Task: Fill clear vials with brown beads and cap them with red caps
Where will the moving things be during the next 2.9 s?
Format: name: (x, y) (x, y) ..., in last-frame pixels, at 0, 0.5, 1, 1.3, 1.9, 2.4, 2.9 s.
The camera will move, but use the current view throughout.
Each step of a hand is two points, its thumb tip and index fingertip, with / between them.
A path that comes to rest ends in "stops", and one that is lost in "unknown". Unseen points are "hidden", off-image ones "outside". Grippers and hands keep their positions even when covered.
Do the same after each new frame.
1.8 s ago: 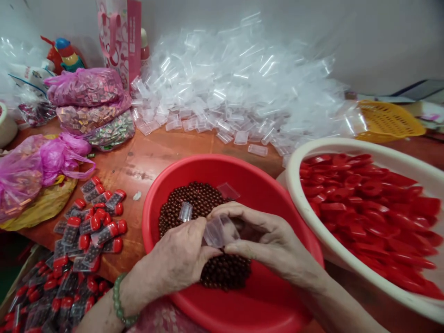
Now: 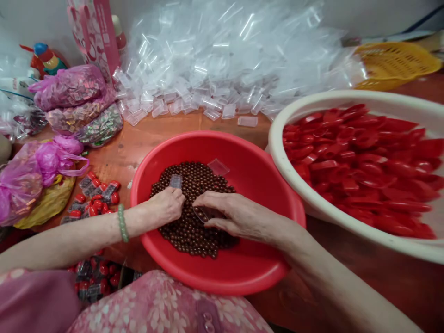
clear plastic vial: (203, 214) (226, 200) (195, 218) (188, 210) (182, 203) (177, 210) (177, 222)
clear plastic vial: hidden hidden hidden hidden hidden (218, 229) (212, 215)
left hand: (176, 207)/(173, 210) (192, 245)/(201, 249) (196, 230)/(210, 211) (192, 226)/(202, 205) (183, 208)/(196, 195) (188, 217)/(196, 202) (196, 239)/(207, 220)
right hand: (206, 221)/(193, 212) (222, 211)/(212, 193) (219, 215)/(212, 212) (222, 224)/(208, 218) (226, 229)/(213, 227) (217, 233)/(219, 237) (178, 230)/(175, 221)

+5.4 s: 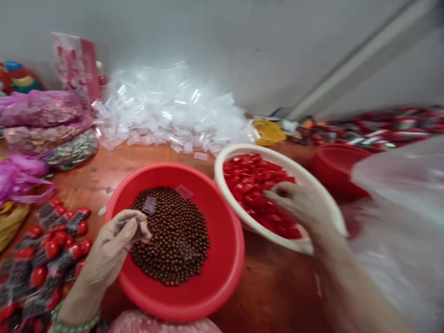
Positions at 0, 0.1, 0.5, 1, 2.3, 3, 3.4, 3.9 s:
clear plastic vial: (129, 229) (141, 231) (166, 235) (136, 226) (133, 227) (134, 240) (135, 235) (139, 235)
red cap: hidden hidden (208, 218) (150, 220) (153, 227) (135, 232) (134, 229) (139, 226)
left hand: (145, 223)/(150, 222) (152, 225)/(155, 224) (186, 234)/(185, 222) (153, 223)/(152, 218) (151, 223)/(153, 225) (159, 255)/(152, 251) (156, 249)/(152, 247) (159, 243)/(148, 249)

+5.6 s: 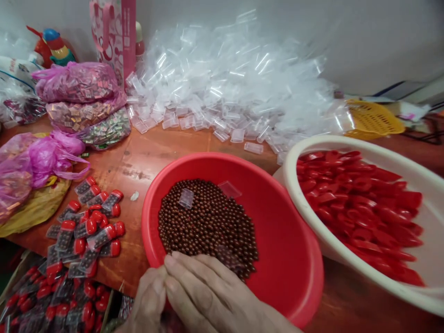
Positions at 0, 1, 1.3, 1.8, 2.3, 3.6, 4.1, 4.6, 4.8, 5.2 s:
clear plastic vial: (186, 198) hidden hidden (189, 231) (193, 234) (192, 216) (192, 217) (201, 233) (200, 232) (188, 223)
red cap: hidden hidden hidden hidden hidden hidden hidden (305, 236) (231, 233) (210, 229)
left hand: (158, 282)/(170, 276) (159, 221)/(166, 209) (155, 222)/(165, 209) (186, 247)/(180, 208) (208, 244)/(208, 230) (213, 232)/(203, 214) (209, 234)/(203, 205) (227, 251)/(214, 224) (233, 258)/(211, 218) (215, 235)/(202, 216)
right hand: (188, 310)/(163, 281) (203, 208)/(201, 214) (180, 241)/(174, 233) (182, 257)/(176, 240) (205, 244)/(199, 226) unknown

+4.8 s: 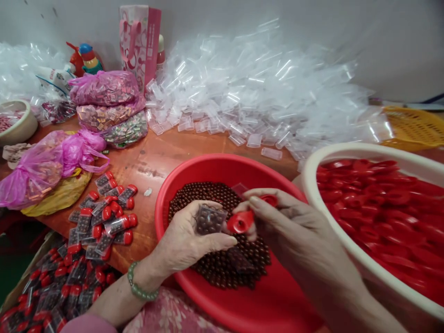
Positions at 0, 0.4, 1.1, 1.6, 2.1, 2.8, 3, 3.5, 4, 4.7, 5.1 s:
clear plastic vial: (211, 220) (200, 212) (201, 214) (197, 214) (200, 217) (198, 214) (197, 215) (195, 212) (198, 214) (195, 213) (197, 220)
red cap: (240, 222) (220, 218) (217, 201) (211, 203) (209, 205) (207, 200) (203, 202) (199, 202) stops
left hand: (241, 244)/(222, 210) (225, 223)/(213, 208) (219, 212)/(218, 216) (216, 214)/(215, 213) (214, 220)/(218, 218) (214, 218)/(217, 212) (212, 219)/(214, 215) (207, 214)/(211, 214) (211, 216)/(214, 218) (205, 209)/(210, 214) (191, 193)/(212, 215)
right hand: (249, 199)/(243, 198) (224, 224)/(210, 194) (225, 208)/(215, 195) (222, 209)/(203, 198) (221, 210)/(197, 202) (216, 205)/(204, 194) (210, 206)/(199, 197) (198, 219)/(197, 196) (205, 205)/(201, 201) (192, 221)/(193, 195) (189, 219)/(187, 198)

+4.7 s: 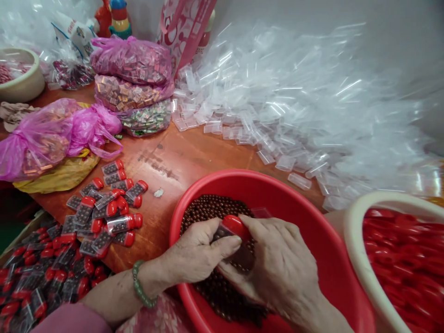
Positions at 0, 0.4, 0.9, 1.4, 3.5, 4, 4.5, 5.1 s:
clear plastic vial: (228, 239) (232, 250) hidden hidden hidden hidden hidden hidden
clear plastic vial: hidden hidden hidden (263, 293) (262, 259) (255, 248) (251, 255) (232, 245)
red cap: hidden hidden hidden hidden hidden hidden (441, 298) (260, 247)
left hand: (248, 241)/(247, 244) (236, 219)/(251, 247) (284, 259)/(283, 315) unknown

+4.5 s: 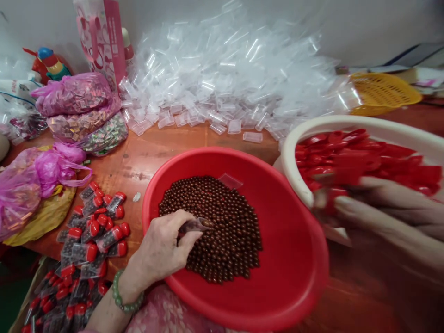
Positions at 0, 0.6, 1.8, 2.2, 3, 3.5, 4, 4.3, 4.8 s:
clear plastic vial: (196, 226) (183, 223) (180, 218) (181, 218) (183, 222) (184, 229) (189, 229) (191, 231) (177, 223)
red cap: (336, 201) (206, 215) (209, 213) (218, 215) (218, 214) (185, 221) (182, 222) (182, 222) (178, 212)
left hand: (197, 232)/(198, 228) (190, 227)/(190, 222) (197, 222)/(194, 219) (198, 220)/(198, 216) (201, 225)/(201, 223) (209, 241)/(212, 236) (202, 237)/(206, 238) (208, 241)/(212, 244) (200, 233)/(197, 237)
right hand: (330, 204)/(307, 185) (228, 225)/(206, 217) (234, 226)/(222, 217) (222, 219)/(213, 211) (213, 222)/(206, 201) (194, 227)/(180, 222) (192, 228)/(177, 223) (191, 227)/(178, 225) (179, 235)/(172, 202)

